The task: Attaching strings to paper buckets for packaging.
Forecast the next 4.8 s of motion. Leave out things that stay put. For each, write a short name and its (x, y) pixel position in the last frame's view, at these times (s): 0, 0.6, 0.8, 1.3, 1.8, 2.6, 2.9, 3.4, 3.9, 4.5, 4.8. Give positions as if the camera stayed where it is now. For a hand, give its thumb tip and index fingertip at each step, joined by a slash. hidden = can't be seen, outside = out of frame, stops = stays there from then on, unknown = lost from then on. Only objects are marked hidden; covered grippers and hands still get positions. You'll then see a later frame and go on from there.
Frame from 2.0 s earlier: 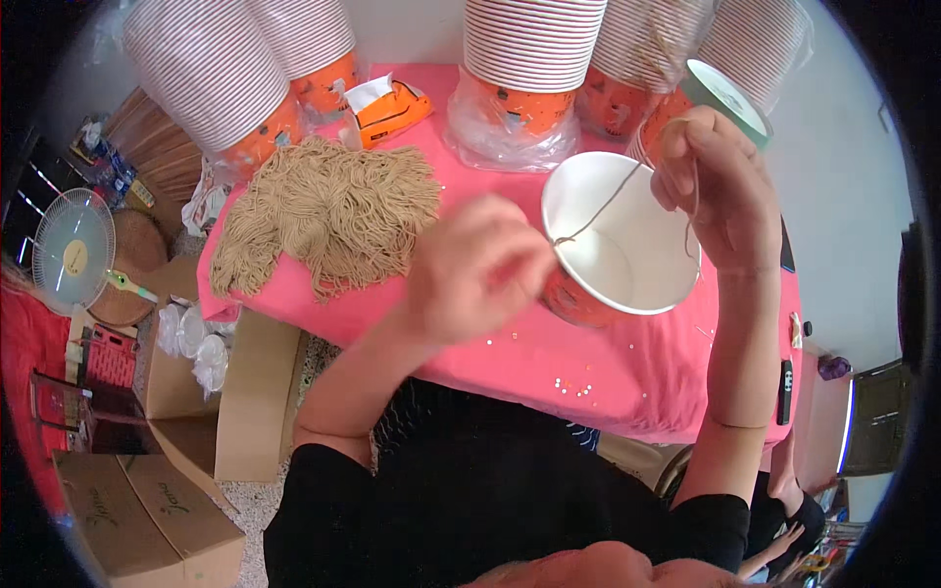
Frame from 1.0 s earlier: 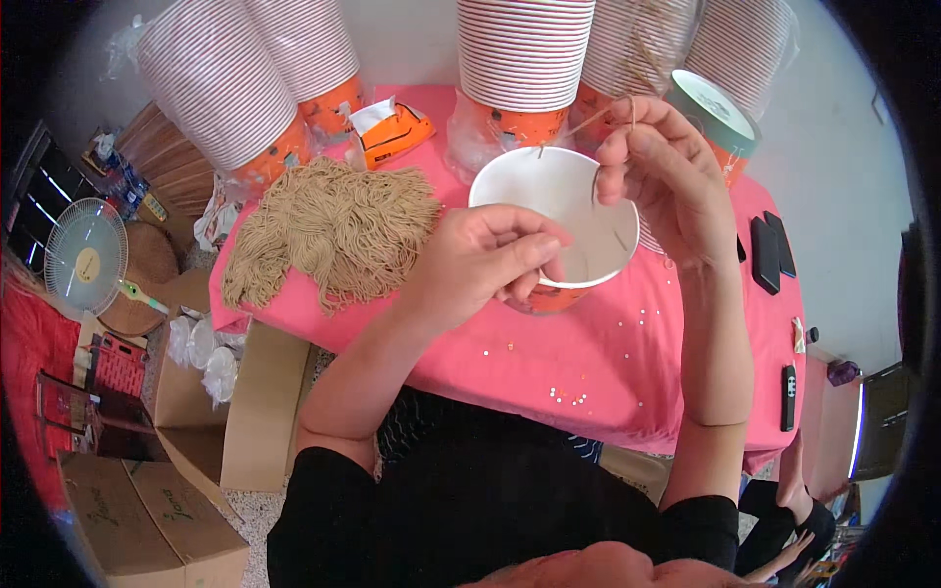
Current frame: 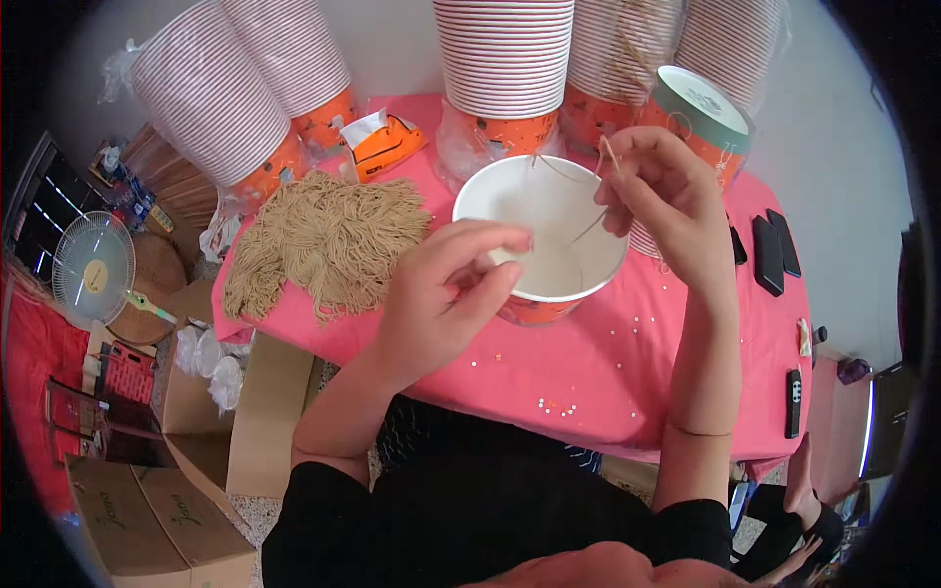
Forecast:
orange paper bucket with white interior: (541, 237) (536, 252) (547, 256) (540, 257) (563, 246) (575, 245) (572, 245) (577, 244) (572, 241) (570, 235) (562, 233)
piece of tan twine: (606, 147) (632, 179) (601, 207) (606, 208) (644, 199) (659, 214) (655, 215) (655, 214) (647, 208) (610, 202) (588, 204)
left hand: (512, 270)/(521, 246) (513, 271)/(527, 259) (501, 261)/(499, 251) (493, 287)/(496, 265) (478, 315)/(494, 302) (484, 322)/(499, 306) (483, 321)/(497, 305) (484, 319)/(501, 303) (481, 320)/(499, 301) (486, 317)/(499, 298) (488, 310)/(500, 291)
right hand: (619, 171)/(611, 143) (652, 148)/(642, 116) (622, 194)/(622, 153) (547, 277)/(535, 275) (564, 292)/(557, 286) (565, 311)/(558, 304) (561, 315)/(554, 307) (568, 325)/(561, 318) (556, 323)/(544, 317) (545, 321)/(552, 320) (538, 315)/(538, 307)

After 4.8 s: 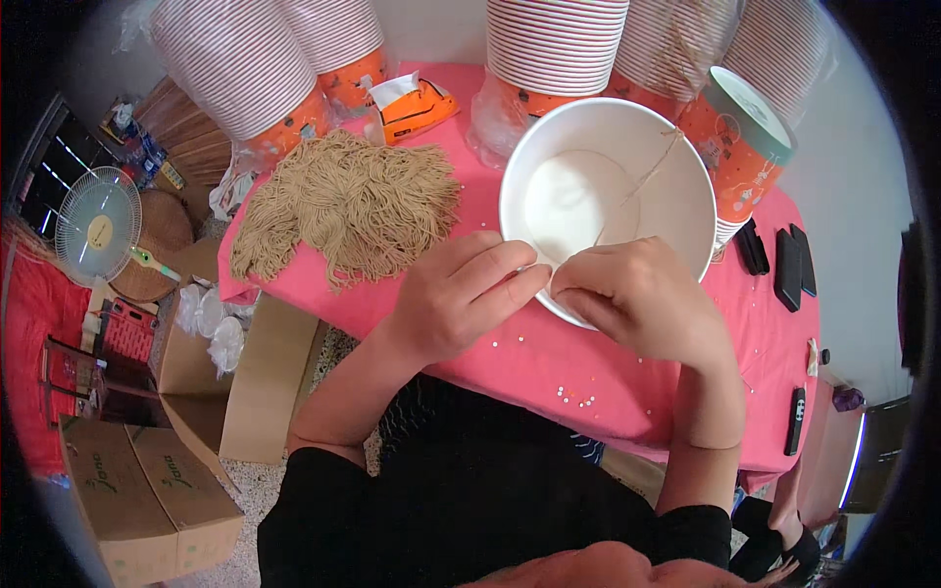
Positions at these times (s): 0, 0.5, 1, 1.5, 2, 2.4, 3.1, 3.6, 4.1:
orange paper bucket with white interior: (606, 218) (605, 219) (604, 216) (584, 226) (583, 236) (587, 234) (597, 250) (586, 250) (588, 250)
piece of tan twine: (635, 191) (637, 196) (634, 198) (559, 231) (548, 235) (566, 227) (559, 214) (554, 236) (564, 259)
left hand: (519, 289)/(536, 270) (536, 236)/(541, 211) (550, 258)/(545, 246) (469, 165)/(462, 160) (528, 213)/(522, 199) (521, 202)/(527, 198) (543, 245)/(543, 246) (528, 233)/(533, 233) (526, 254)/(534, 251)
right hand: (572, 300)/(573, 291) (597, 286)/(576, 262) (585, 276)/(569, 258) (601, 222)/(588, 197) (534, 190)/(543, 208) (576, 212)/(560, 190) (569, 185)/(542, 159) (582, 255)/(587, 234) (601, 257)/(606, 249)

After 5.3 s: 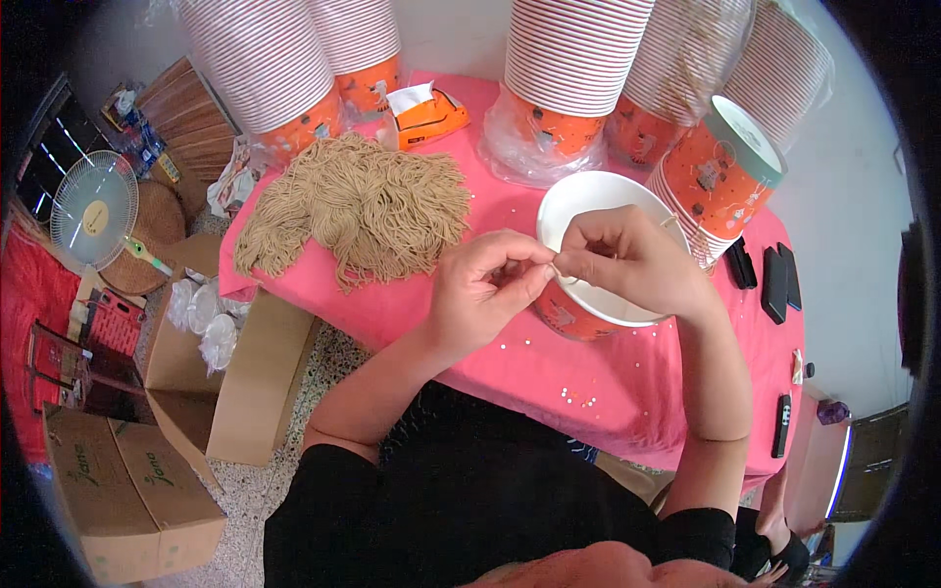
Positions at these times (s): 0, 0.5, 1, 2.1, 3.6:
piece of tan twine: (565, 276) (554, 262) (550, 258) (576, 254) (638, 193)
left hand: (547, 268)/(544, 259) (533, 258)/(535, 259) (527, 258)/(540, 251) (541, 270)/(543, 261) (567, 331)/(582, 284)
right hand: (560, 263)/(569, 269) (565, 262)/(567, 253) (567, 265)/(570, 253) (600, 254)/(609, 245) (691, 180)/(693, 168)

